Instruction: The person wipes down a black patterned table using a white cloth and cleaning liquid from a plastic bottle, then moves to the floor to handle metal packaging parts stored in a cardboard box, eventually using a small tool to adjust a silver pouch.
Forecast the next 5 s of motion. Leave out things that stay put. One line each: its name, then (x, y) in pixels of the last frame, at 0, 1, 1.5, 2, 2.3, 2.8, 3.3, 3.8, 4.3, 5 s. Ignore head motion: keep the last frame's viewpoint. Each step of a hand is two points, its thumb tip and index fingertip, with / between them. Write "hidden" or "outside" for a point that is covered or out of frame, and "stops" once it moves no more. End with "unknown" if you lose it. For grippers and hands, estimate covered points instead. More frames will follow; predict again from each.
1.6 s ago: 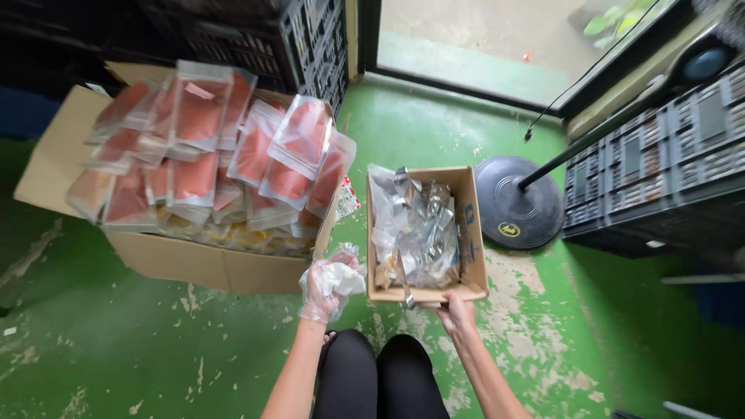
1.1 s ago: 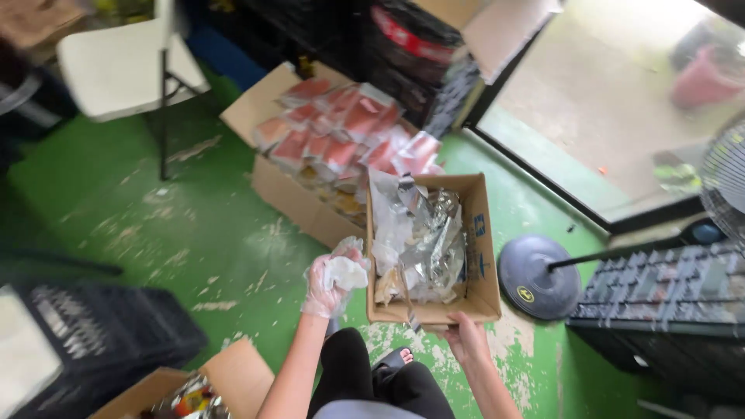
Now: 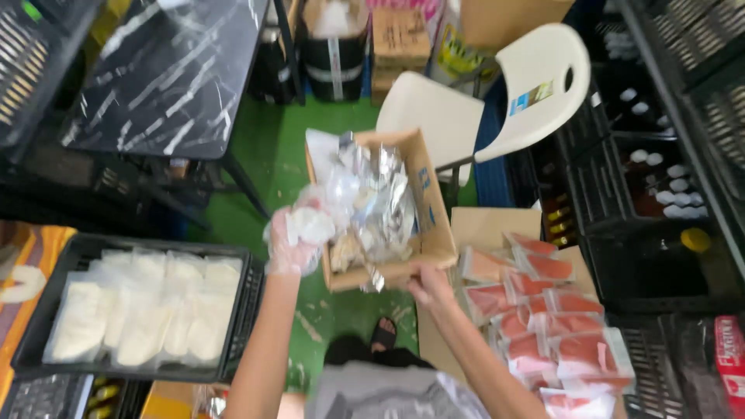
open cardboard box of foil and plastic scraps: (380, 209) (425, 112) (439, 122) (439, 111) (439, 96) stops
small crumpled white wipe: (311, 226) (425, 52) hidden hidden hidden hidden hidden hidden hidden hidden
left hand: (294, 217)/(312, 208) (432, 10)/(438, 32) (432, 39)/(437, 44) (457, 44)/(452, 49) (398, 13)/(405, 21) (171, 28)/(178, 30) (49, 57)/(46, 69) (19, 35)/(46, 33) (27, 36)/(51, 34) (48, 77)/(67, 71)
right hand: (408, 272)/(413, 270) (437, 121)/(443, 128) (451, 114)/(453, 134) (470, 95)/(466, 112) (426, 26)/(424, 32) outside outside outside/(41, 2) (38, 1)/(44, 7) (57, 51)/(53, 53)

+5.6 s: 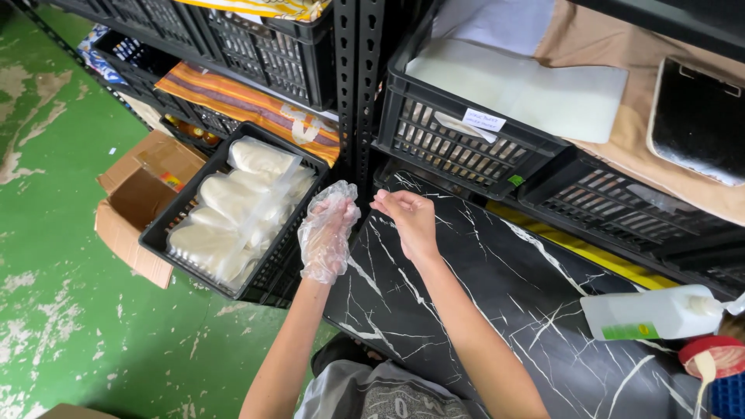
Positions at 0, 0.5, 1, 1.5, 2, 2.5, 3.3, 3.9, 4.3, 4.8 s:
left hand: (334, 199)/(333, 201) (297, 219)/(298, 222) (167, 259)/(185, 264) (42, 287)/(44, 291) (8, 252)/(37, 260) (43, 114)/(41, 117) (106, 164)/(124, 160) outside outside outside
right hand: (378, 195)/(378, 197) (331, 205)/(334, 209) (204, 243)/(211, 234) (98, 245)/(100, 255) (40, 209)/(43, 208) (100, 90)/(101, 101) (97, 195)/(103, 191) outside outside outside

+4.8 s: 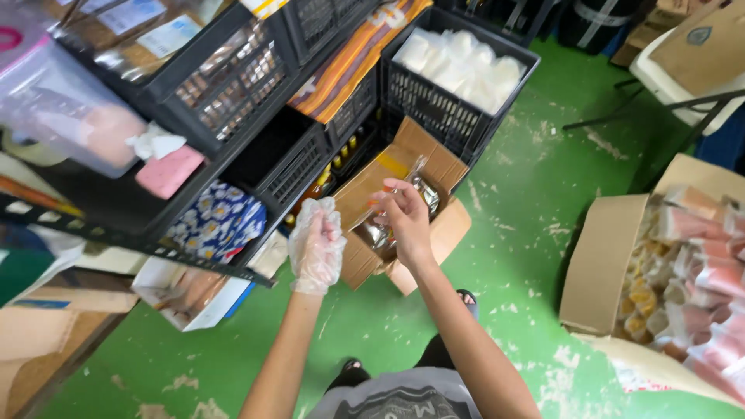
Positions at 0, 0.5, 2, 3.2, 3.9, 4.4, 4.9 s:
bunch of white paper towels: hidden hidden hidden (324, 256) (490, 178) (565, 94) (557, 15)
folded white paper towel: hidden hidden (206, 297) (370, 273) (607, 160) (703, 37) outside
left hand: (323, 203)/(326, 209) (187, 261)/(196, 266) (186, 290)/(182, 289) (310, 284)/(317, 273) (511, 190)/(500, 167) (567, 95)/(558, 74) (563, 4)/outside
right hand: (382, 194)/(385, 179) (266, 252)/(268, 234) (207, 303)/(221, 290) (365, 273)/(374, 264) (609, 153)/(628, 151) (703, 32)/(720, 29) outside

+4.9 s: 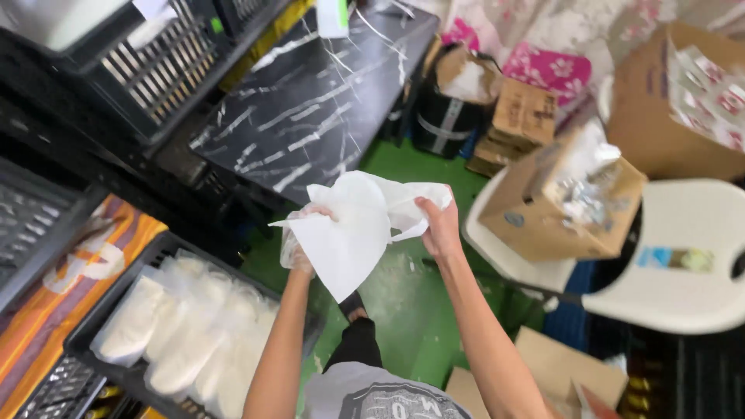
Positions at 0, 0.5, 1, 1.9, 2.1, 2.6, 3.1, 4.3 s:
bunch of white paper towels: (343, 230) (172, 72) (68, 29) (41, 37) (41, 37) (41, 37) hidden hidden
folded white paper towel: (417, 207) outside outside outside (298, 22) (370, 12) (389, 6) (568, 140)
long metal spoon: hidden outside outside outside outside outside (377, 8) (583, 130)
left hand: (310, 280)/(297, 245) (239, 134)/(215, 102) (103, 40)/outside outside (294, 18)/(256, 5) (365, 14)/(348, 12) (383, 5)/outside (569, 145)/(572, 134)
right hand: (413, 198)/(429, 186) outside outside outside (300, 19)/(298, 5) outside (400, 23)/(397, 19) (567, 154)/(553, 154)

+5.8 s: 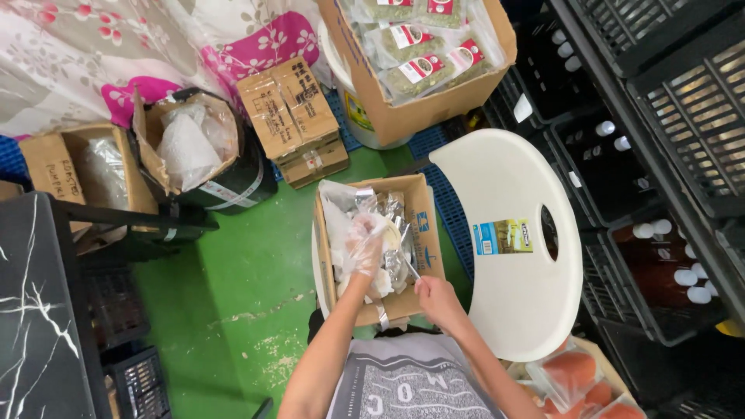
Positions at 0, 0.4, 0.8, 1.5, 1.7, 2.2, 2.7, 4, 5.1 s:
folded white paper towel: (378, 239) (370, 236) (369, 238) (366, 236) (376, 235) (366, 237) (380, 247) (375, 244) (384, 254)
long metal spoon: (405, 261) (400, 258) (402, 259) (399, 260) (401, 259) (398, 266) (403, 275) (402, 279) (407, 282)
left hand: (386, 228)/(375, 229) (385, 228)/(374, 234) (381, 230)/(375, 234) (374, 226)/(375, 235) (381, 235)/(382, 241) (379, 245)/(377, 252) (386, 242)/(385, 253) (380, 240)/(380, 250) (389, 246)/(379, 250)
right hand: (417, 283)/(414, 295) (416, 282)/(414, 295) (415, 277)/(414, 289) (414, 282)/(403, 265) (413, 281)/(401, 268) (417, 285)/(406, 275) (420, 289)/(410, 284) (418, 293)/(408, 287) (425, 298)/(414, 285)

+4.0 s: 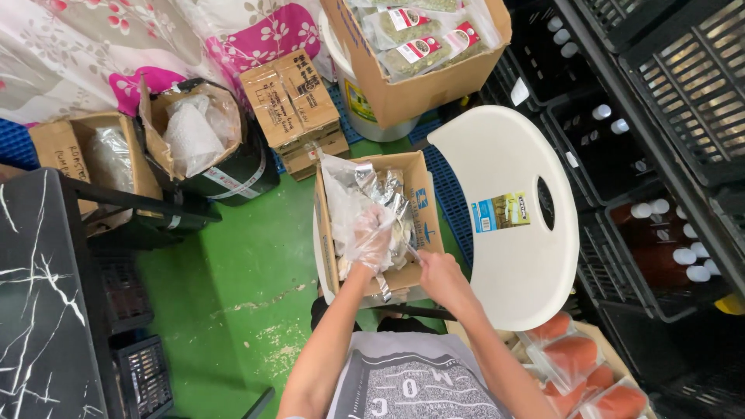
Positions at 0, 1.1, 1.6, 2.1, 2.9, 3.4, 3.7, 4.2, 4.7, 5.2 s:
folded white paper towel: (380, 223) (389, 235) (387, 245) (359, 219) (374, 220) (374, 216) (379, 217) stops
long metal spoon: (406, 246) (410, 247) (390, 228) (405, 237) (404, 251) stops
left hand: (384, 220)/(385, 230) (393, 227)/(383, 231) (400, 229)/(387, 227) (377, 217)/(373, 213) (389, 227)/(380, 222) (384, 216)/(384, 217) (394, 221)/(390, 219) (393, 219)/(390, 221) (392, 220)/(382, 216) (392, 219)/(384, 214)
right hand: (421, 265)/(412, 261) (428, 270)/(418, 259) (411, 254)/(402, 241) (420, 259)/(409, 244) (416, 272)/(406, 257) (422, 271)/(411, 256) (421, 267)/(409, 254) (426, 270)/(414, 257) (427, 277)/(417, 264) (424, 270)/(414, 257)

